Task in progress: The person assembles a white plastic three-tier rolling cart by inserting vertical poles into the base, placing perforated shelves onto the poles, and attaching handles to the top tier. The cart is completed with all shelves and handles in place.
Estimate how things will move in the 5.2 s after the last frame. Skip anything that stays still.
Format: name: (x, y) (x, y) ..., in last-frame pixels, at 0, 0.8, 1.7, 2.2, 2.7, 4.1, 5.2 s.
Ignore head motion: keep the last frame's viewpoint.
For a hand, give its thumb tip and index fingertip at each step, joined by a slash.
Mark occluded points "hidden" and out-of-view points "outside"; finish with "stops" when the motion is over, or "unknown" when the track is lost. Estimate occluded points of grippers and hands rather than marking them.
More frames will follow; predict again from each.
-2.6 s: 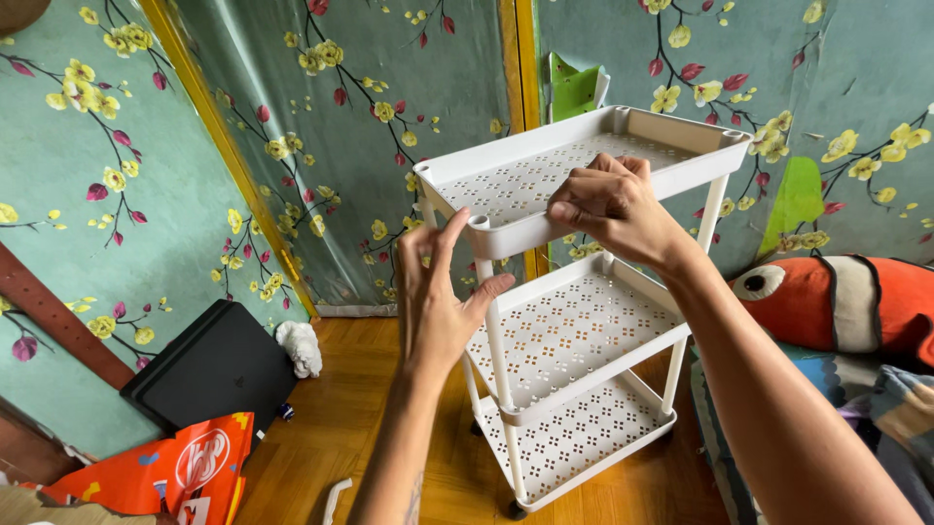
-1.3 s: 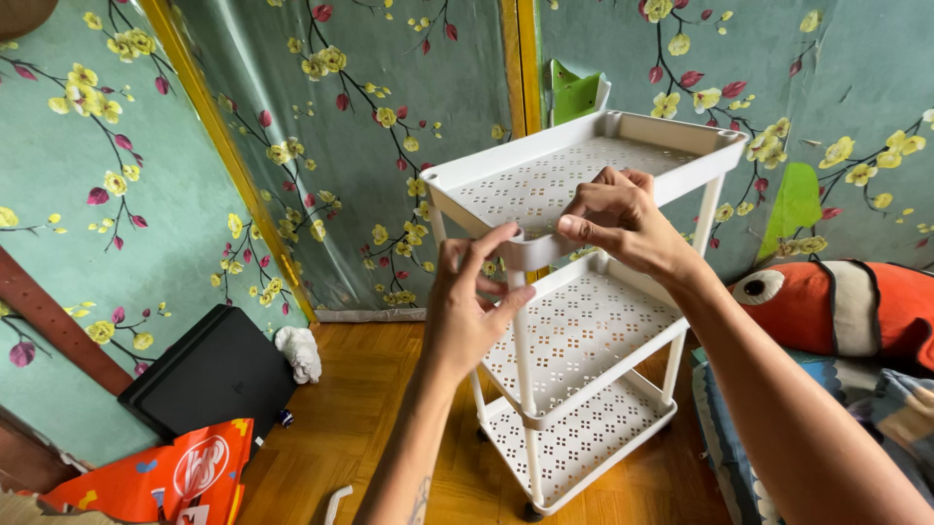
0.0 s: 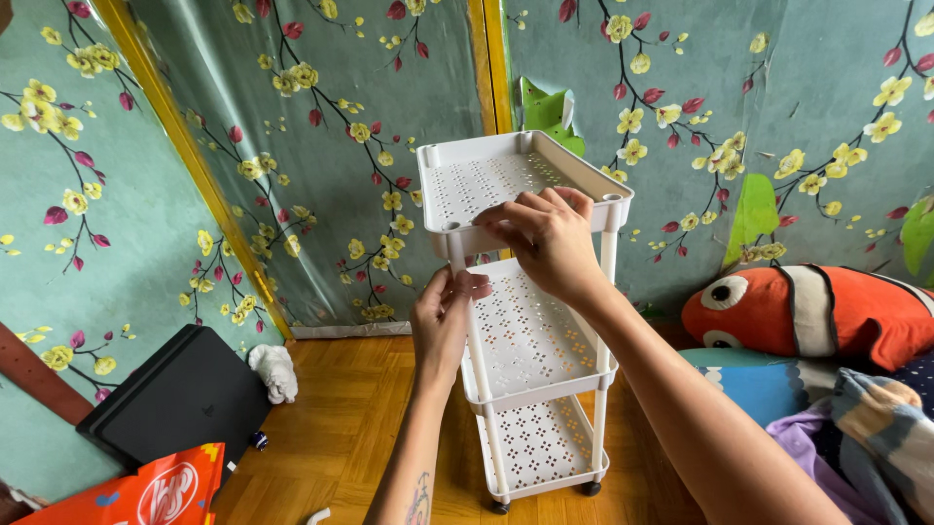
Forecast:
white three-tier rolling cart: (528, 328) (546, 331) (519, 321) (524, 326) (527, 330) (509, 325) (559, 322)
left hand: (464, 270)/(477, 267) (519, 288)/(523, 285) (406, 284)/(420, 276) (430, 290)/(453, 300) (433, 292)/(455, 304) (448, 291)/(437, 286) (530, 285)/(540, 290)
right hand: (495, 228)/(485, 225) (491, 236)/(499, 235) (471, 231)/(457, 202) (492, 218)/(484, 215) (497, 224)/(488, 218) (551, 229)/(557, 228) (518, 230)/(514, 222)

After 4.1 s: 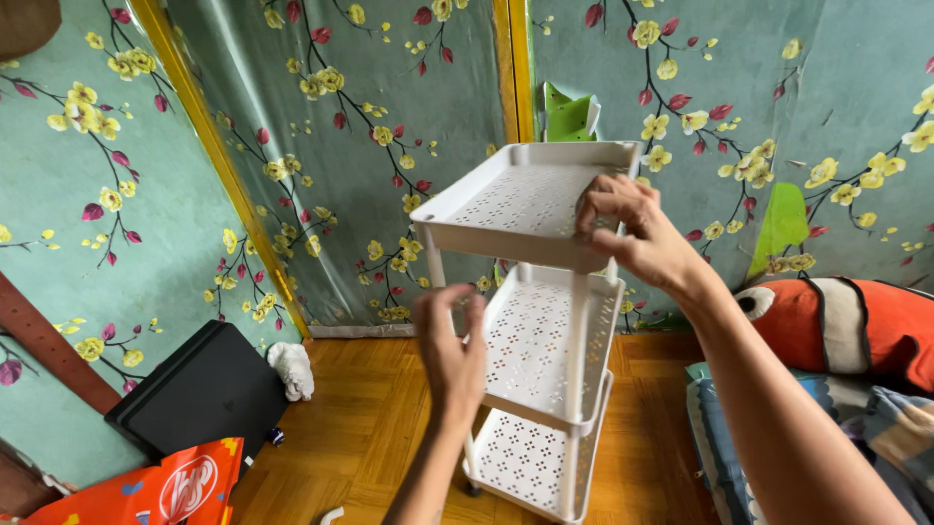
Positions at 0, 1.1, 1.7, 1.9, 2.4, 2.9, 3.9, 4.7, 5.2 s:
white three-tier rolling cart: (537, 332) (587, 331) (599, 300) (594, 298) (598, 313) (620, 302) (590, 310) (611, 310) (608, 307)
left hand: (477, 296)/(464, 291) (557, 293)/(566, 299) (557, 204)/(545, 161) (568, 242)/(569, 244) (499, 226)/(490, 217) (535, 230)/(528, 229) (594, 228)/(594, 205) (639, 229)/(641, 209) (639, 239)/(629, 211)
right hand: (583, 236)/(590, 236) (549, 237)/(545, 229) (651, 211)/(643, 174) (647, 217)/(636, 203) (703, 198)/(710, 178) (515, 301)/(531, 305) (657, 272)/(633, 294) (636, 276)/(624, 306) (648, 283)/(636, 306)

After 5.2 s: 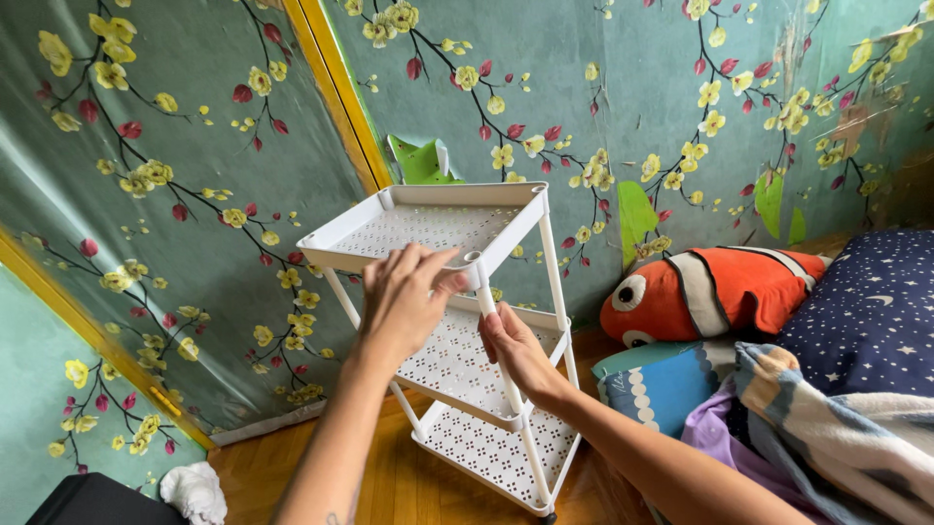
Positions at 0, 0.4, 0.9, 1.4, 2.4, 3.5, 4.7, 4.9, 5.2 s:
white three-tier rolling cart: (460, 347) (456, 341) (472, 353) (489, 345) (475, 356) (488, 333) (457, 345) (458, 367) (461, 366)
left hand: (464, 278)/(452, 253) (396, 279)/(395, 251) (388, 286)/(356, 288) (453, 272)/(420, 268) (367, 306)/(366, 309) (419, 276)/(418, 256) (413, 268)/(425, 256) (433, 262)/(437, 248) (359, 270)/(363, 256)
right hand: (491, 313)/(488, 336) (532, 288)/(521, 312) (548, 275)/(577, 262) (422, 351)/(406, 343) (414, 369)/(426, 413) (540, 267)/(558, 275) (484, 262)/(494, 262) (439, 260)/(455, 257) (452, 265)/(475, 266)

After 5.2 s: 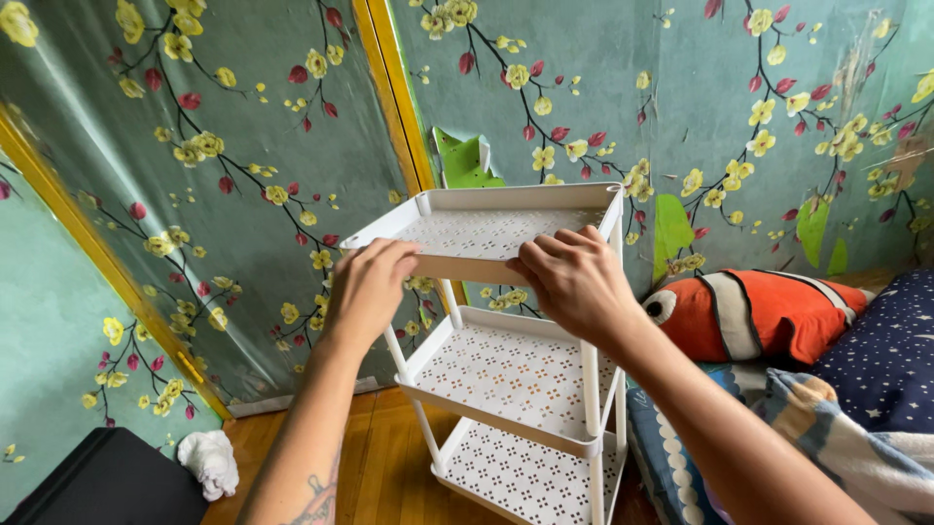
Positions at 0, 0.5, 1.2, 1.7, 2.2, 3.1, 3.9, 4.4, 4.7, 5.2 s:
white three-tier rolling cart: (511, 365) (509, 353) (517, 355) (515, 352) (514, 358) (486, 379) (509, 348) (513, 348) (496, 355) (487, 354)
left hand: (415, 260)/(420, 246) (415, 284)/(409, 276) (449, 293)/(424, 296) (457, 303)/(458, 301) (365, 318)/(380, 307) (538, 280)/(543, 270) (445, 289)/(443, 278) (453, 285)/(460, 270) (429, 275)/(438, 266) (461, 266)/(463, 253)
right hand: (512, 262)/(534, 266) (587, 238)/(606, 206) (413, 354)/(400, 379) (407, 367)/(390, 375) (422, 346)/(423, 408) (545, 324)/(533, 356) (468, 342)/(471, 320) (465, 342)/(463, 357) (497, 339)/(483, 347) (588, 300)/(576, 305)

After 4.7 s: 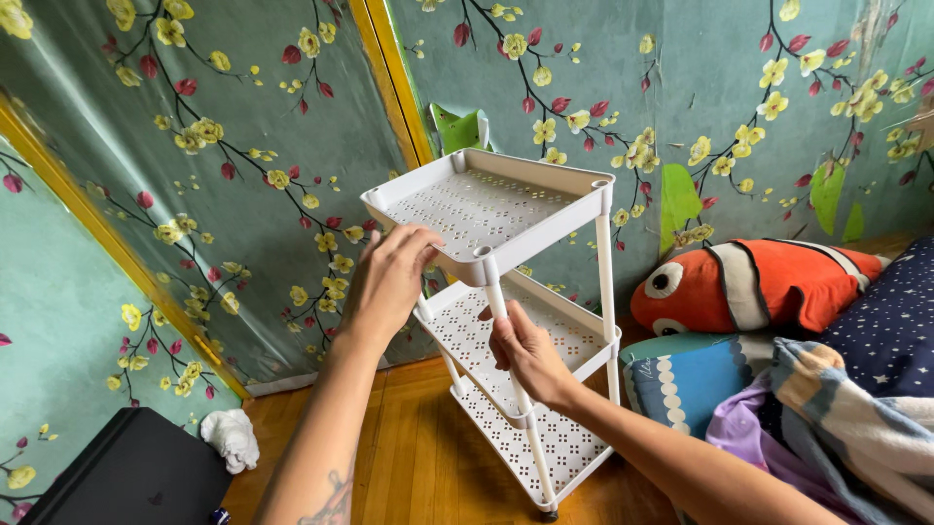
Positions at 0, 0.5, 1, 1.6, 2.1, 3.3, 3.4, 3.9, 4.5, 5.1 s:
white three-tier rolling cart: (504, 332) (495, 331) (487, 344) (493, 337) (503, 340) (503, 340) (503, 340) (503, 340) (503, 340) (514, 345)
white plastic cart handle: hidden hidden hidden hidden hidden outside outside (341, 330) (418, 230) (450, 213)
left hand: (427, 252)/(436, 243) (459, 243)/(461, 230) (426, 277)/(419, 265) (438, 290)/(417, 238) (322, 483)/(299, 458) outside outside (331, 383)/(305, 352) (378, 266)/(348, 243) (396, 286)/(381, 255)
right hand: (498, 317)/(484, 325) (593, 277)/(581, 282) (464, 346)/(468, 331) (432, 341)/(429, 348) (425, 465)/(417, 442) outside outside (399, 371)/(412, 323) (472, 228)/(485, 200) (509, 223)/(528, 202)

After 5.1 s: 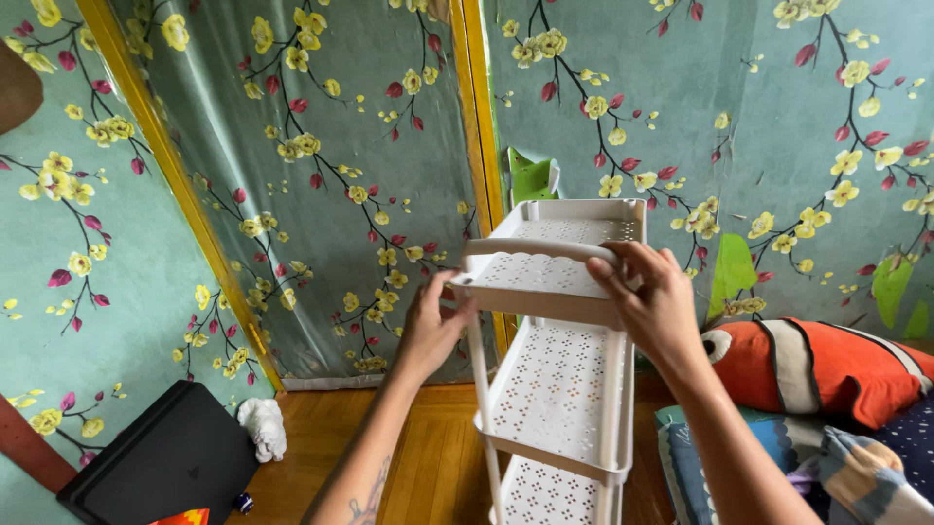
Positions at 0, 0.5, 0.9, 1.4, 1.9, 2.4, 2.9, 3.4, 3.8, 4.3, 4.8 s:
white three-tier rolling cart: (558, 376) (575, 378) stops
white plastic cart handle: (540, 248) (569, 252) (571, 250) (572, 253) (573, 254) (589, 253) (582, 262) (582, 264) (592, 261) (563, 260) (593, 259)
left hand: (477, 303)/(465, 275) (505, 308)/(478, 250) (509, 316)/(482, 248) (512, 324)/(491, 251) (512, 321)/(496, 256) (520, 318)/(516, 249) (516, 317)/(515, 252) (518, 316)/(495, 253) (527, 318)/(480, 247) (517, 310)/(495, 251) (528, 314)/(484, 238)
right hand: (591, 263)/(607, 248) (629, 263)/(634, 244) (634, 262)/(636, 245) (628, 267)/(620, 245) (636, 260)/(626, 245) (671, 260)/(654, 231) (637, 320)/(651, 251) (559, 314)/(531, 240) (521, 308)/(494, 259) (608, 314)/(615, 236) (530, 306)/(505, 255)

